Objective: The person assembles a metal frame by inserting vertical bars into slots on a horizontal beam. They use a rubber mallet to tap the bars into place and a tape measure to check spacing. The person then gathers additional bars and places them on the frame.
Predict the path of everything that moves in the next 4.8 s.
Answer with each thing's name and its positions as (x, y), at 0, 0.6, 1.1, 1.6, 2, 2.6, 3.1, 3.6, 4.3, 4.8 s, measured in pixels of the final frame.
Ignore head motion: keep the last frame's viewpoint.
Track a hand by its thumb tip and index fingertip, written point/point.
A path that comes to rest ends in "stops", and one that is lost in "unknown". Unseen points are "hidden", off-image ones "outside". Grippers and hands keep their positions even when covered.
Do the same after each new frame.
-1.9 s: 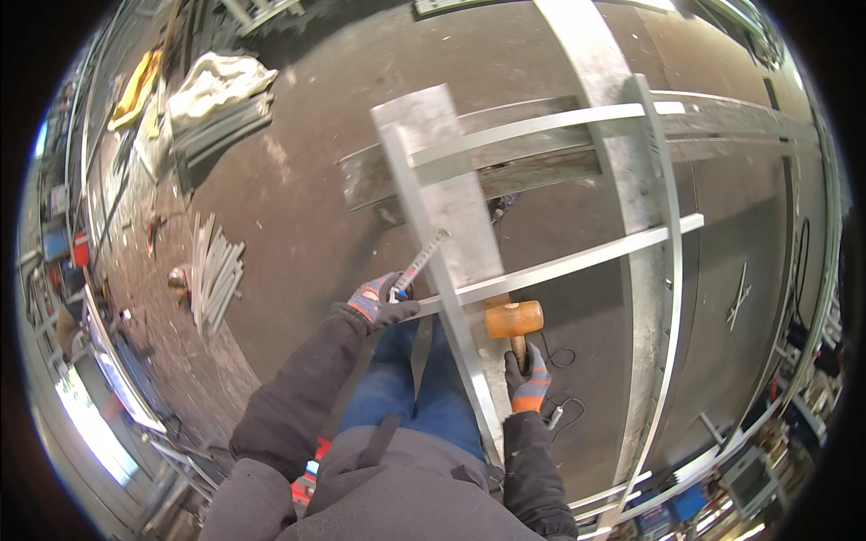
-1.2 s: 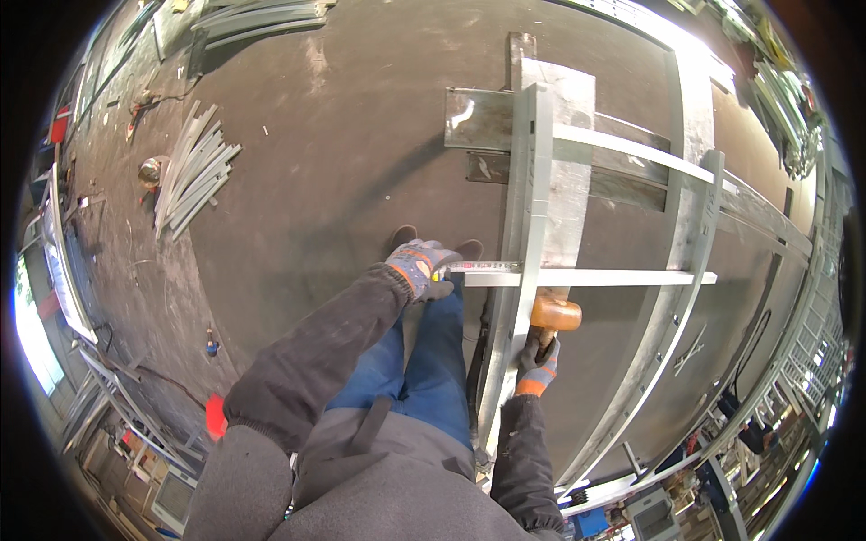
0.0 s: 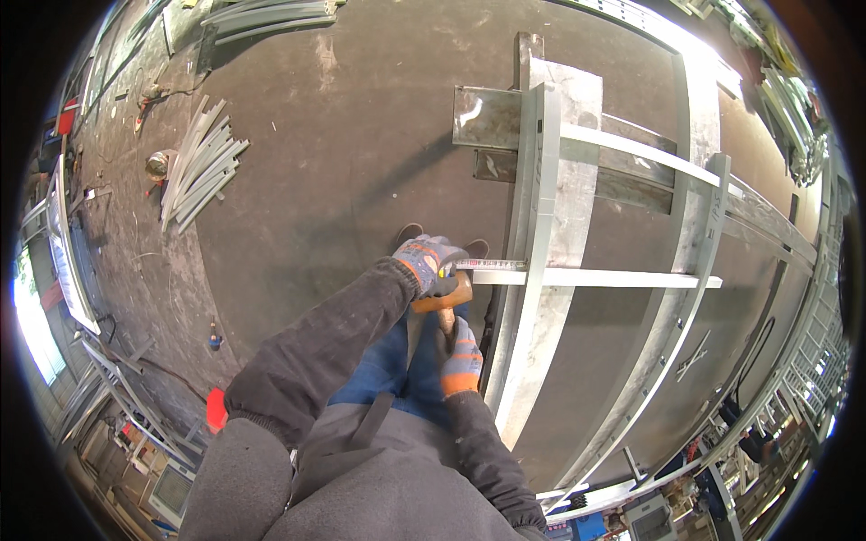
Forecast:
orange rubber mallet with wooden handle: (445, 308) (475, 341) (546, 339) (547, 351) stops
blue tape measure: (448, 268) (445, 268) (460, 221) (548, 164) (491, 192) (418, 263) (445, 255) (446, 267) (454, 263) (456, 262)
silver welding gun with black hose: hidden hidden hidden (504, 474) (479, 460) (491, 474) (617, 509) (581, 397) (489, 373) (489, 365)
left hand: (453, 286)/(462, 260) (451, 285)/(462, 260) (482, 230)/(474, 203) (544, 175)/(560, 151) (503, 203)/(504, 180) (431, 280)/(430, 252) (453, 273)/(456, 246) (458, 281)/(457, 251) (478, 268)/(467, 262) (478, 269)/(469, 263)
right hand: (445, 335)/(456, 317) (470, 362)/(484, 345) (522, 348)/(544, 338) (499, 455)/(504, 463) (472, 471)/(469, 482) (492, 458)/(481, 459) (582, 531)/(595, 501) (545, 450)/(529, 420) (461, 414)/(492, 383) (459, 406)/(490, 375)

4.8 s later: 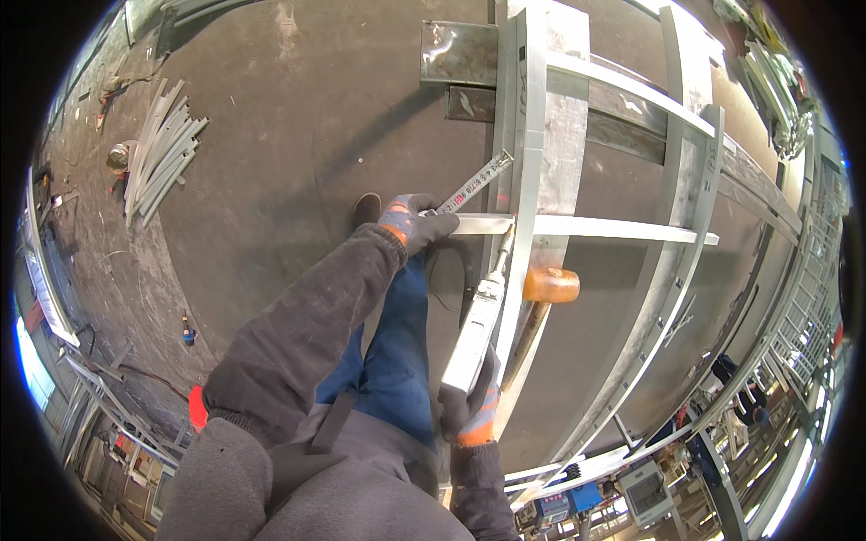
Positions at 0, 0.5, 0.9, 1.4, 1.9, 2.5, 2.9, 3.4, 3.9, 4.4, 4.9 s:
blue tape measure: (430, 216) (430, 215) (429, 215) (428, 215) (421, 214) (427, 225) (421, 255) (428, 314) (457, 302) (435, 337) (431, 325)
silver welding gun with black hose: (475, 335) (471, 331) (469, 330) (465, 336) (471, 362) (507, 367) (502, 368) (515, 323) (508, 334) (518, 344) (524, 358)
left hand: (455, 222)/(445, 217) (454, 222)/(444, 218) (454, 221)/(444, 217) (454, 221)/(444, 218) (451, 216)/(442, 212) (444, 232)/(424, 225) (453, 238)/(440, 258) (455, 294)/(443, 308) (476, 273)/(477, 287) (449, 334)/(440, 338) (445, 322)/(432, 317)
right hand: (445, 385)/(478, 347) (447, 369)/(475, 339) (445, 368)/(478, 338) (440, 385)/(479, 340) (443, 392)/(482, 361) (467, 399)/(490, 377) (464, 398)/(486, 379) (482, 363)/(494, 353) (476, 375)/(490, 362) (488, 382)/(499, 370) (506, 397)/(504, 389)

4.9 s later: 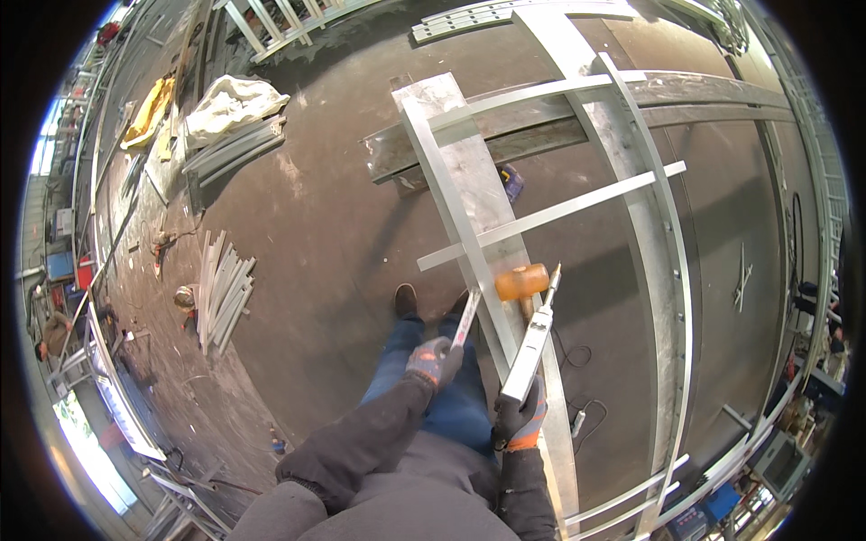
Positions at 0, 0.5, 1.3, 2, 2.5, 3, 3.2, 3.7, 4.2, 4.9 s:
orange rubber mallet with wooden handle: (525, 300) (525, 300) (525, 300) (525, 300) (525, 300) (525, 300) (525, 300) (525, 300) (525, 300) (527, 322)
blue tape measure: (451, 356) (457, 357) (518, 446) (542, 514) (553, 538) outside outside outside outside hidden
silver welding gun with black hose: (529, 354) (543, 404) (370, 532) outside outside outside outside outside stops
left hand: (458, 348)/(452, 351) (458, 364)/(459, 346) (505, 434)/(508, 422) (533, 506)/(539, 495) (542, 530)/(544, 524) outside/(546, 540) outside (546, 537)/(550, 530) (495, 515)/(487, 505) (541, 377)/(535, 357)
right hand: (513, 387)/(516, 384) (509, 428)/(523, 421) (354, 497)/(348, 494) (445, 533)/(444, 533) outside outside outside outside outside (548, 509)/(551, 503)

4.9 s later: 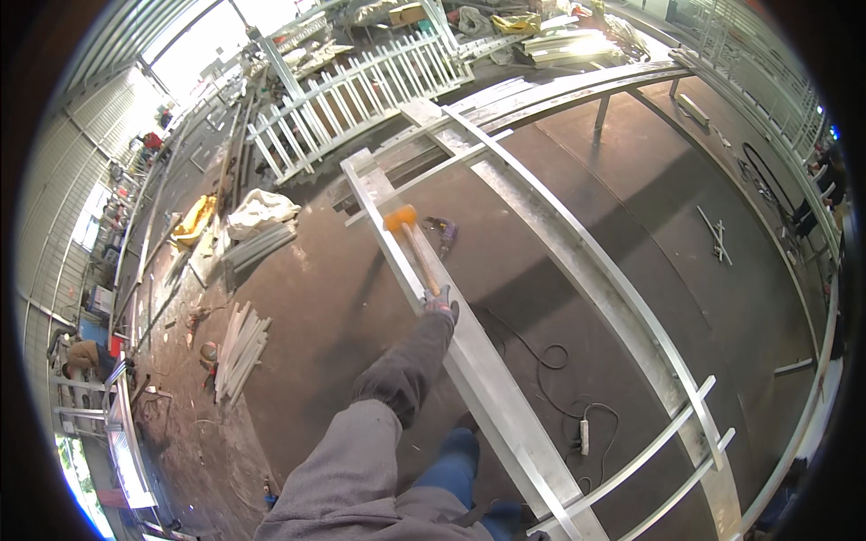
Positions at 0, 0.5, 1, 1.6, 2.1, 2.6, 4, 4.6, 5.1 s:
orange rubber mallet with wooden handle: (413, 243) (414, 234) (620, 532) outside outside stops
short square metal bar: outside outside outside outside outside outside outside outside (496, 540)
left hand: (454, 306)/(444, 289) (447, 258)/(440, 255) (521, 526)/(526, 519) (509, 479)/(515, 470) (502, 485)/(520, 467) (502, 484)/(522, 462) outside (521, 533)/(518, 524) (522, 531)/(524, 516)
right hand: (544, 508)/(551, 504) (517, 526)/(521, 524) (568, 522)/(566, 510) outside outside outside (380, 534)/(384, 538) (407, 524)/(414, 531) (409, 520)/(412, 526)

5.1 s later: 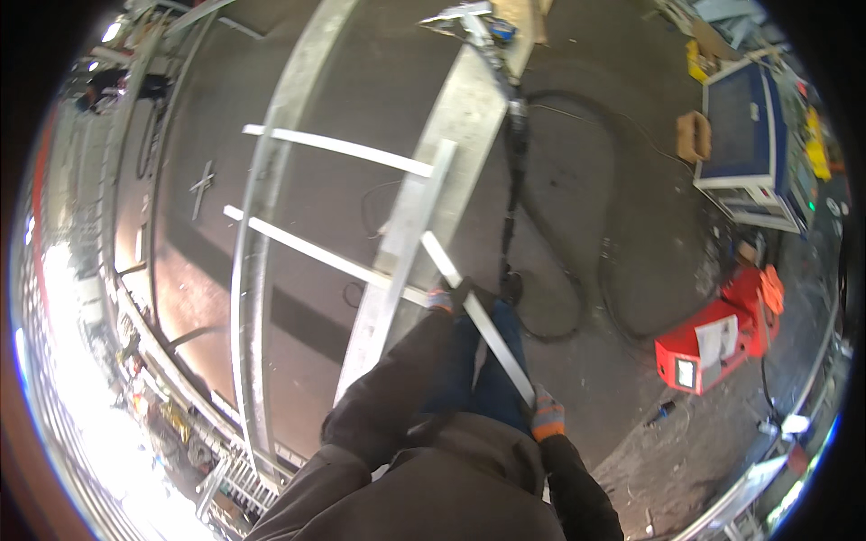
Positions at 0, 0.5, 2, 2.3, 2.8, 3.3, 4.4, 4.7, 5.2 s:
short square metal bar: (482, 321) (505, 336) (528, 295) (531, 284) (515, 273) (511, 287) (408, 226) (437, 219) (423, 192)
left hand: (471, 278)/(461, 278) (462, 288)/(459, 283) (425, 233)/(397, 234) (426, 235)/(399, 234) (429, 233)/(405, 235) (428, 233)/(404, 235) (438, 233)/(418, 219) (448, 236)/(431, 215) (452, 213)/(450, 195)
right hand: (520, 402)/(533, 386) (538, 397)/(553, 381) (578, 331)/(573, 310) (581, 317)/(574, 301) (594, 302)/(582, 287) (584, 332)/(576, 313) (514, 267)/(503, 246) (555, 274)/(545, 259) (482, 198)/(480, 175)

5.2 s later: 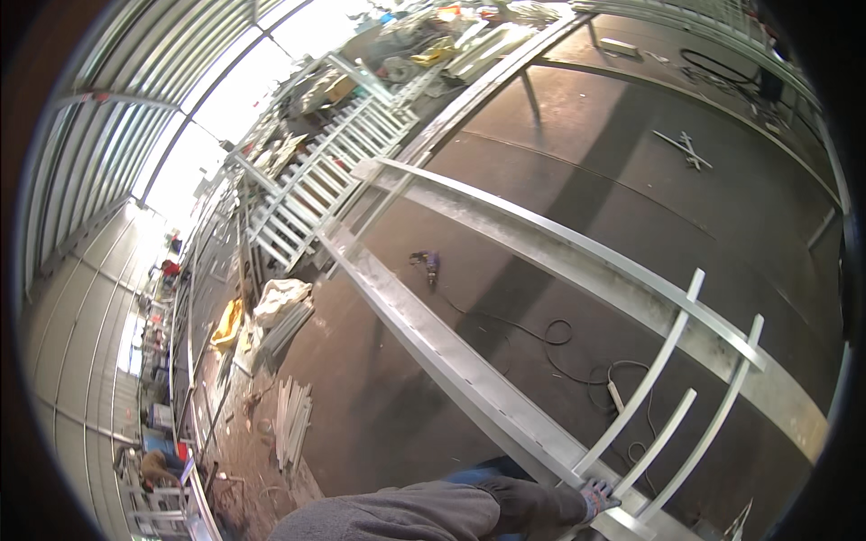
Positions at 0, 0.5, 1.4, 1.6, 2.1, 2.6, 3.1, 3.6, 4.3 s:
short square metal bar: (632, 476) (628, 474) (647, 449) (647, 451) (649, 447) (672, 423) stops
left hand: (604, 506)/(618, 504) (577, 522)/(588, 516) (576, 518)/(601, 513) (576, 517)/(601, 515) (575, 517)/(602, 513) (561, 528)/(601, 507) (570, 498)/(572, 488) (603, 472)/(630, 461) (444, 464)/(446, 460)
right hand: (603, 514)/(621, 514) (658, 437)/(662, 434) (679, 407)/(684, 400) (678, 406)/(683, 401) (684, 401)/(689, 395) (705, 419)/(708, 416) outside outside outside

